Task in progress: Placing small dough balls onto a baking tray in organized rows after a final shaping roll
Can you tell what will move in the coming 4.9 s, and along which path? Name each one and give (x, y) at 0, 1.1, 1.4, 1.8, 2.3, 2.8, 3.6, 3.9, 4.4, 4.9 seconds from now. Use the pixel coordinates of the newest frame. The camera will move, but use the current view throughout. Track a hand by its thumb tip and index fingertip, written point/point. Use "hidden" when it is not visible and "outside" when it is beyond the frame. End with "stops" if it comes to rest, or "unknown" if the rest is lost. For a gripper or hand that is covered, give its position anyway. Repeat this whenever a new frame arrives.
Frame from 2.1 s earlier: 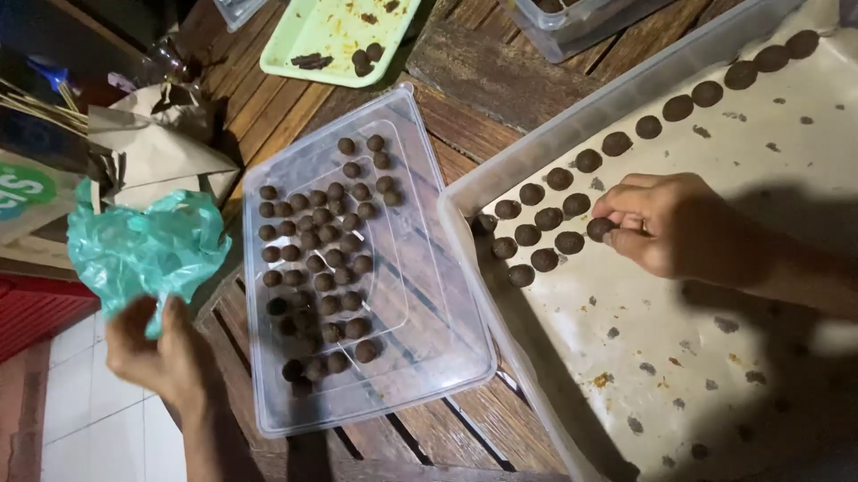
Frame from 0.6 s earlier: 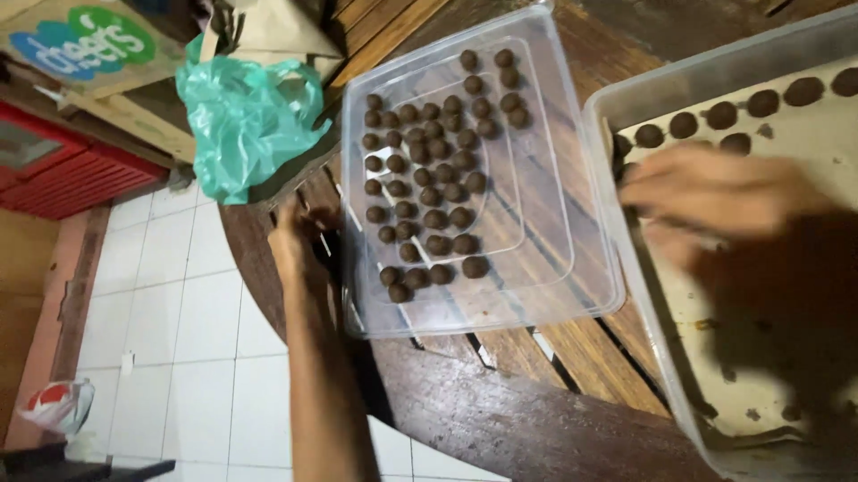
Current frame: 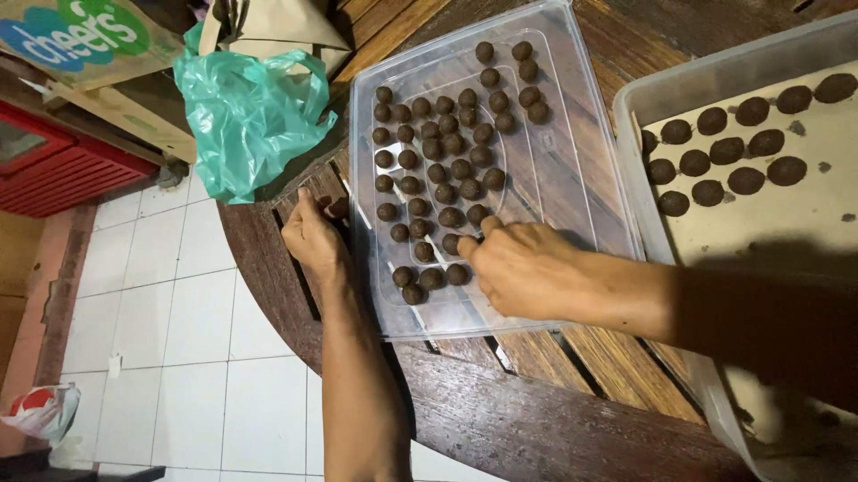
brown dough ball: hidden (830, 147) (830, 144) (811, 138) (820, 134) stops
brown dough ball: hidden outside outside (851, 165) (831, 173) (831, 173) (816, 171) (843, 167) stops
left hand: (307, 182)/(331, 192) (313, 199)/(326, 207) (317, 200)/(328, 219) (319, 202)/(328, 217) (322, 202)/(330, 214) (320, 205)/(328, 212) (322, 203)/(331, 212) (321, 204)/(328, 214) (326, 205)/(322, 198) (327, 191)/(337, 202)
right hand: (486, 299)/(484, 268) (854, 166)/(801, 130) outside/(855, 158) (844, 165)/(814, 128) (830, 181)/(821, 152) outside/(815, 135) (828, 188)/(797, 165) outside/(820, 149) (846, 155)/(832, 116) (539, 216)/(494, 214)

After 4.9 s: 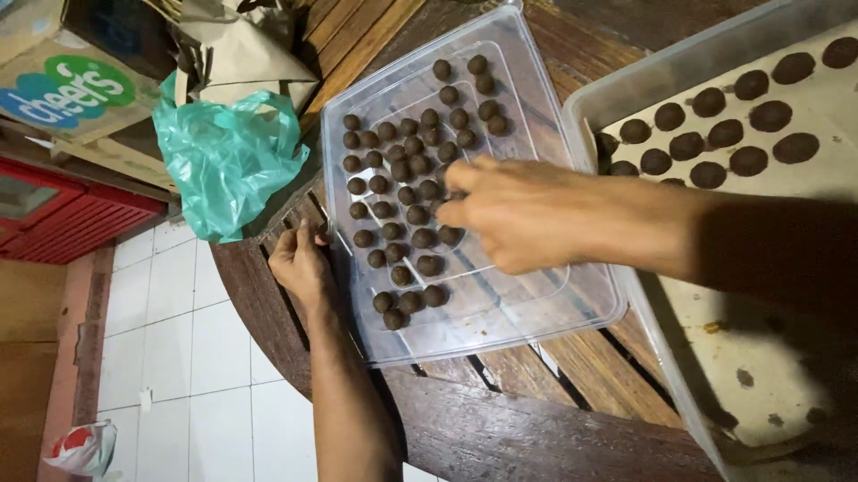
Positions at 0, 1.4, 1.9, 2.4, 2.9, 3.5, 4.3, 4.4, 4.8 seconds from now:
brown dough ball: hidden (481, 216) outside outside (809, 107) stops
brown dough ball: hidden hidden outside outside (851, 118) outside outside outside outside
brown dough ball: hidden hidden hidden hidden hidden hidden outside outside (817, 136)
right hand: (501, 231)/(460, 232) (509, 233)/(479, 224) outside/(837, 116) outside/(829, 123) (793, 133)/(792, 83) (819, 123)/(818, 76) (855, 141)/(845, 121) outside/(845, 122) outside

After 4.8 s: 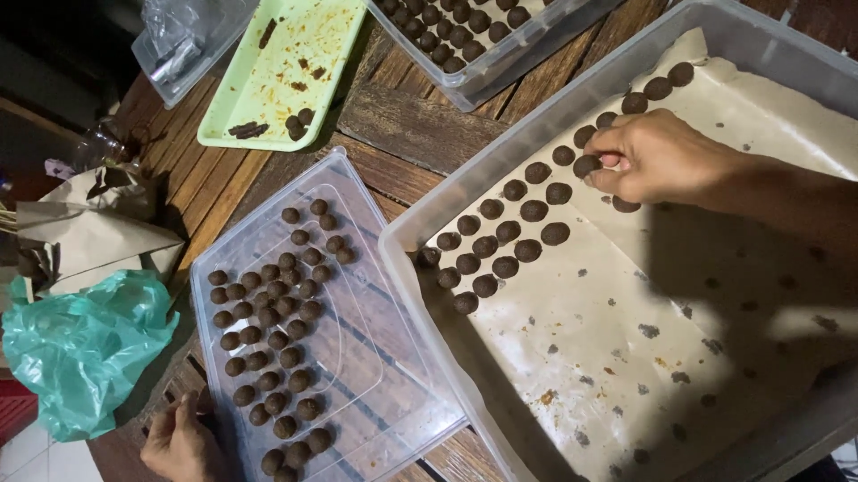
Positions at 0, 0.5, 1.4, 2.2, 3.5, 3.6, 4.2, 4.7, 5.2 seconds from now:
brown dough ball: (626, 202) (626, 202) (626, 202) (626, 202) (626, 202) (626, 202) (626, 202) (626, 202) (580, 212)
right hand: (589, 179)/(588, 153) (600, 187)/(630, 200) (621, 179)/(638, 189) (624, 169)/(594, 164) (619, 184)/(582, 158) (614, 186)/(573, 161) (616, 180)/(580, 153) (613, 200)/(580, 191) (614, 215)/(580, 203)

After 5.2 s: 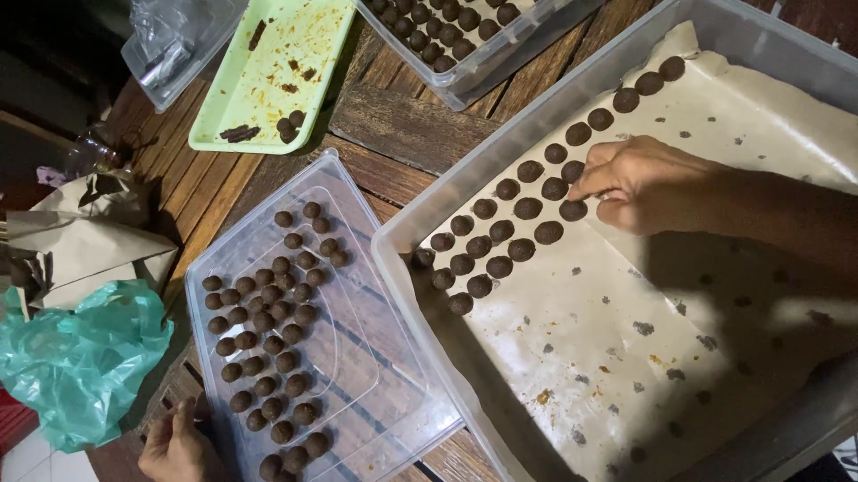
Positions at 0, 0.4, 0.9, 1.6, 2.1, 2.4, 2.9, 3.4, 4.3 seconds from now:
brown dough ball: hidden hidden hidden hidden hidden hidden hidden (445, 265) (597, 195)
left hand: (188, 402)/(197, 404) (188, 401)/(202, 408) (192, 396)/(199, 396) (188, 383)/(213, 397) (192, 381)/(214, 393) (197, 381)/(213, 387) (198, 382)/(212, 391) (198, 386)/(211, 392) (187, 396)/(204, 419)
right hand: (607, 212)/(573, 201) (604, 199)/(571, 198) (596, 151)/(569, 136) (315, 476)/(282, 477) (331, 464)/(302, 461) (342, 478)/(298, 464) (330, 466)/(308, 463) (454, 288)/(420, 259) (617, 196)/(585, 161)

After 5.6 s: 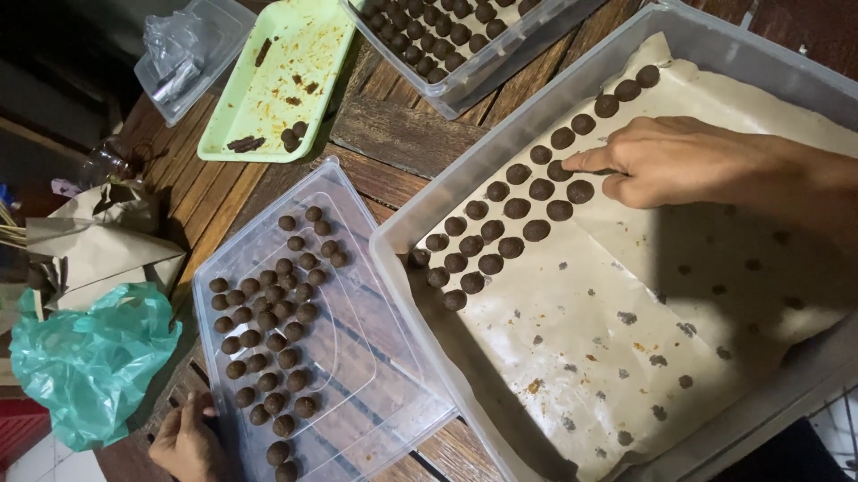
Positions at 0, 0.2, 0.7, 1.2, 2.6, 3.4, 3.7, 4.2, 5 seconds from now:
brown dough ball: hidden hidden hidden (604, 143) (582, 153) stops
left hand: (195, 395)/(211, 403) (196, 395)/(211, 400) (198, 395)/(212, 407) (198, 397)/(212, 407) (203, 394)/(203, 394) (201, 379)/(219, 391) (209, 375)/(222, 386) stops
right hand: (616, 177)/(568, 168) (614, 180)/(571, 160) (617, 187)/(577, 168) (605, 160)/(584, 146) (596, 135)/(569, 121) (334, 411)/(293, 392) (324, 416)/(275, 411) (329, 419)/(299, 409) (333, 424)/(321, 426)

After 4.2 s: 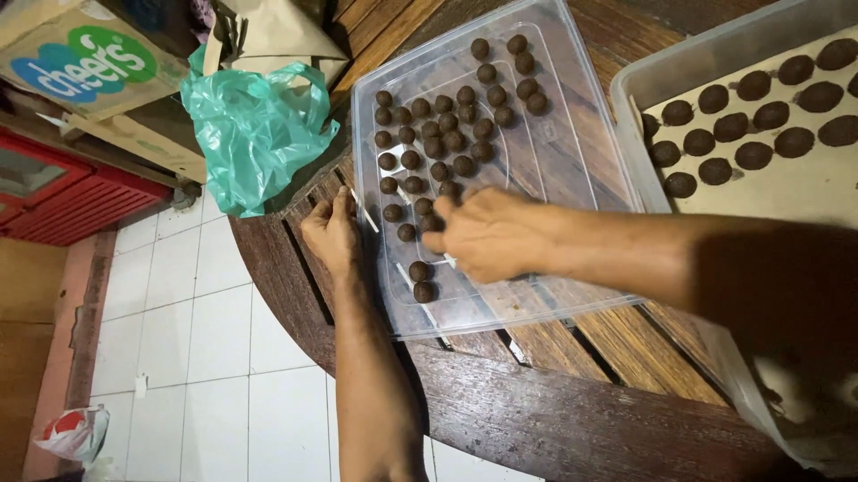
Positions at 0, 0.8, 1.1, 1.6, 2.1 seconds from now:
brown dough ball: hidden (449, 260) (445, 257) outside outside
left hand: (346, 191)/(354, 206) (347, 194)/(351, 208) (347, 192)/(350, 200) (338, 201)/(344, 208) (333, 206)/(343, 218)
right hand: (473, 262)/(440, 244) (473, 269)/(456, 267) (461, 265)/(449, 263) outside outside

